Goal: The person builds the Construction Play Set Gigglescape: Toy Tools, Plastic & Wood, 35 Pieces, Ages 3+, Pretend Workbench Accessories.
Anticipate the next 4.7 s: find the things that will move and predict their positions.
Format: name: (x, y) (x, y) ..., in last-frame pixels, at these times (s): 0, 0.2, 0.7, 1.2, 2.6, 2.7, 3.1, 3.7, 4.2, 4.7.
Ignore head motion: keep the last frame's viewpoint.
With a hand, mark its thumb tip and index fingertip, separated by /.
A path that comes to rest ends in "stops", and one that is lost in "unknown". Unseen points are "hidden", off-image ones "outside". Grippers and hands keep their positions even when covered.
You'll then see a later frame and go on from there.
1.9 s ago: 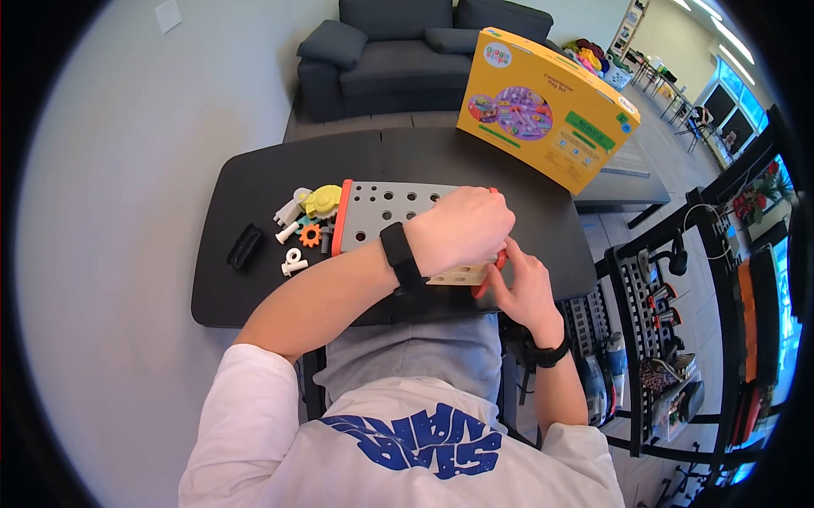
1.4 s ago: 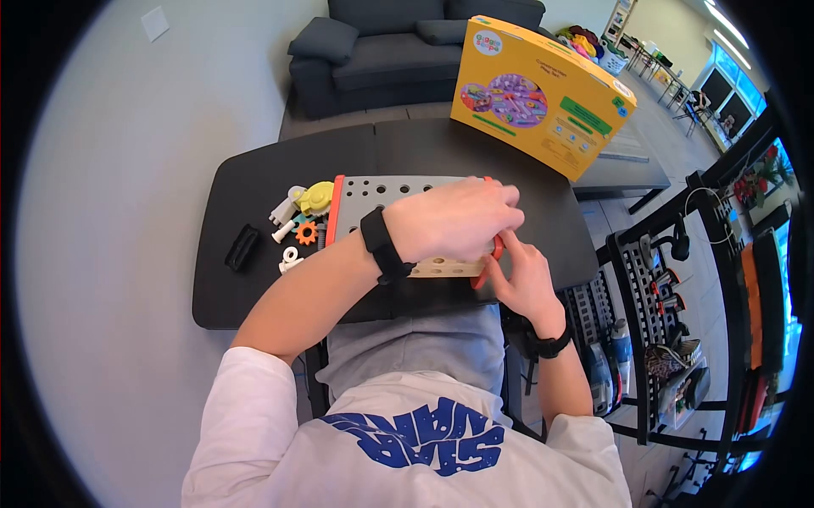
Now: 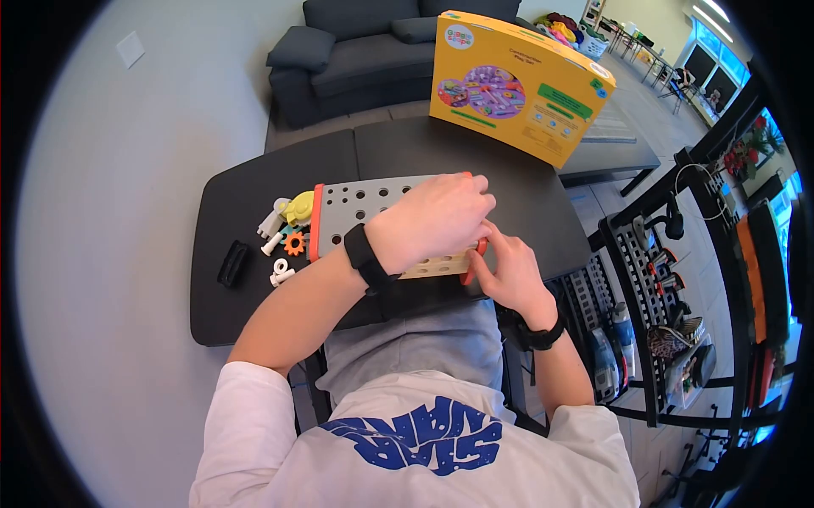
left hand: (476, 231)/(473, 218) (460, 226)/(451, 217) (459, 214)/(463, 209) (454, 226)/(460, 225) (457, 212)/(464, 207) (445, 226)/(453, 220) (468, 235)/(475, 229) (460, 217)/(464, 211) (451, 220)/(455, 214) (460, 233)/(466, 224)

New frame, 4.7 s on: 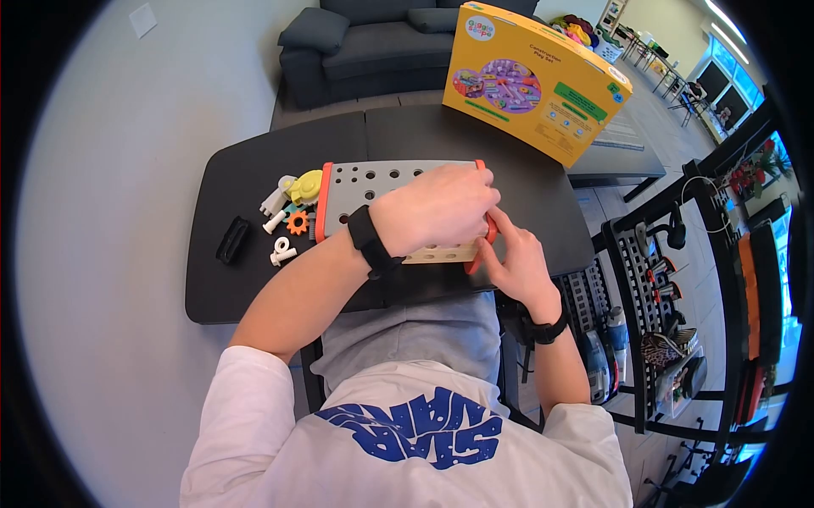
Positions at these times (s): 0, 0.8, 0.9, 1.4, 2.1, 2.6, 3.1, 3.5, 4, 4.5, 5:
gray toy bolt: (312, 225) (312, 225) (312, 225) (312, 225) (312, 225) (312, 225) (312, 225) (316, 227) (288, 190) (359, 241) (416, 266)
left hand: (473, 221)/(479, 213) (460, 213)/(464, 207) (462, 221)/(474, 215) (463, 217)/(473, 209) (458, 219)/(475, 209) (343, 146)/(334, 144) (299, 217)/(299, 208) (308, 218)/(316, 212) (274, 189)/(282, 169) (346, 243)/(361, 216) (414, 280)/(430, 277)
right hand: (483, 239)/(485, 201) (483, 238)/(485, 196) (484, 238)/(485, 197) (483, 237)/(485, 197) (484, 238)/(485, 198) (484, 235)/(484, 191) (486, 232)/(485, 187) (486, 236)/(490, 191) (487, 239)/(487, 205) (426, 284)/(401, 271) (438, 289)/(430, 276)

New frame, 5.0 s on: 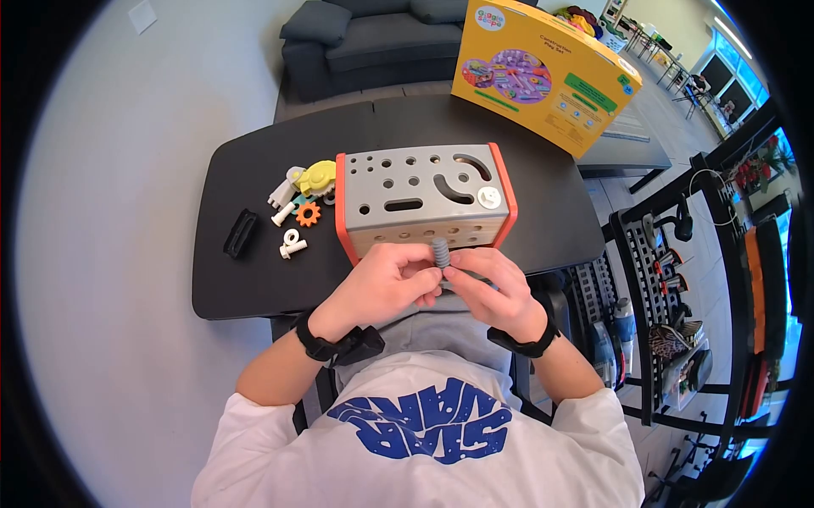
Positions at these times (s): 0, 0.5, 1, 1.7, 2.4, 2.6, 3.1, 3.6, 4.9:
wooden toy toolbox with red ends: (424, 201) (425, 200) (424, 201) (426, 209) (434, 204) (440, 201) (455, 200) (449, 212) (419, 212)
gray toy bolt: (441, 255) (454, 248) (455, 240) (403, 189) stops
left hand: (434, 270)/(449, 267) (388, 218)/(384, 202) (374, 212)/(367, 204) (372, 272)/(371, 238) (370, 252)/(383, 224) (376, 253)/(386, 220) (389, 261)/(380, 216) (397, 289)/(385, 244) (345, 248)/(344, 216)
right hand: (457, 279)/(450, 266) (465, 264)/(461, 246) (462, 250)/(463, 234) (479, 249)/(513, 251) (508, 219)/(509, 213) (519, 207)/(519, 196) (544, 148)/(545, 130) (504, 132)/(499, 117) (405, 122)/(403, 115)

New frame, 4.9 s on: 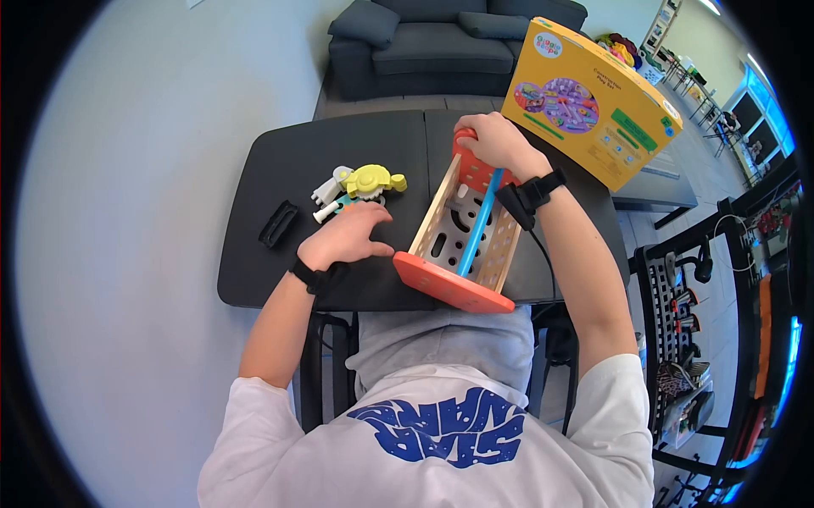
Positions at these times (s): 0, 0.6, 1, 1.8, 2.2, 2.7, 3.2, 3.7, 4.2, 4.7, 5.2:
gray toy nut: (407, 211) (407, 211) (418, 219) (476, 187) (537, 188) (523, 183) (510, 210) (479, 210) (471, 209) (477, 209) (481, 212)
left hand: (389, 255)/(390, 223) (398, 231)/(400, 210) (394, 220)/(399, 214) (429, 197)/(428, 182) (455, 203)/(445, 188) (431, 188)/(428, 183) (436, 195)/(438, 192) (437, 193)/(439, 193) (436, 192)/(438, 193) (434, 191)/(437, 191) (435, 206)/(438, 200)
right hand: (462, 139)/(459, 131) (492, 151)/(495, 136) (503, 164)/(505, 147) (469, 192)/(469, 172) (456, 198)/(447, 174) (504, 192)/(515, 180) (486, 221)/(487, 209) (467, 216)/(474, 207) (459, 215)/(465, 206) (462, 201)/(462, 207) (457, 215)/(461, 215)

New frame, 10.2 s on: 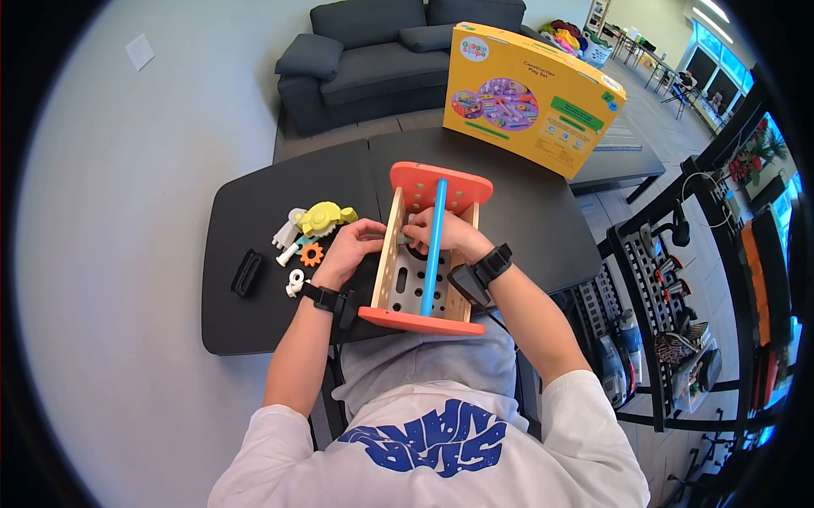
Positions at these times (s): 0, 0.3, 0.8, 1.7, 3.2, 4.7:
wooden toy toolbox with red ends: (425, 257) (425, 257) (425, 257) (425, 257) (421, 243) (434, 209)
gray toy bolt: (401, 237) (401, 237) (400, 237) (400, 239) (445, 224) (445, 224)
gray toy nut: (402, 237) (402, 237) (402, 237) (401, 239) (431, 219) hidden
left hand: (385, 234)/(389, 227) (383, 231)/(387, 230) (387, 231)/(390, 227) (384, 233)/(387, 227) (346, 233)/(358, 233) (357, 227)/(352, 199)
right hand: (401, 228)/(409, 234) (400, 236)/(409, 237) (398, 234)/(406, 236) (402, 237)/(405, 230) (495, 214)/(479, 219) (500, 253)/(502, 219)

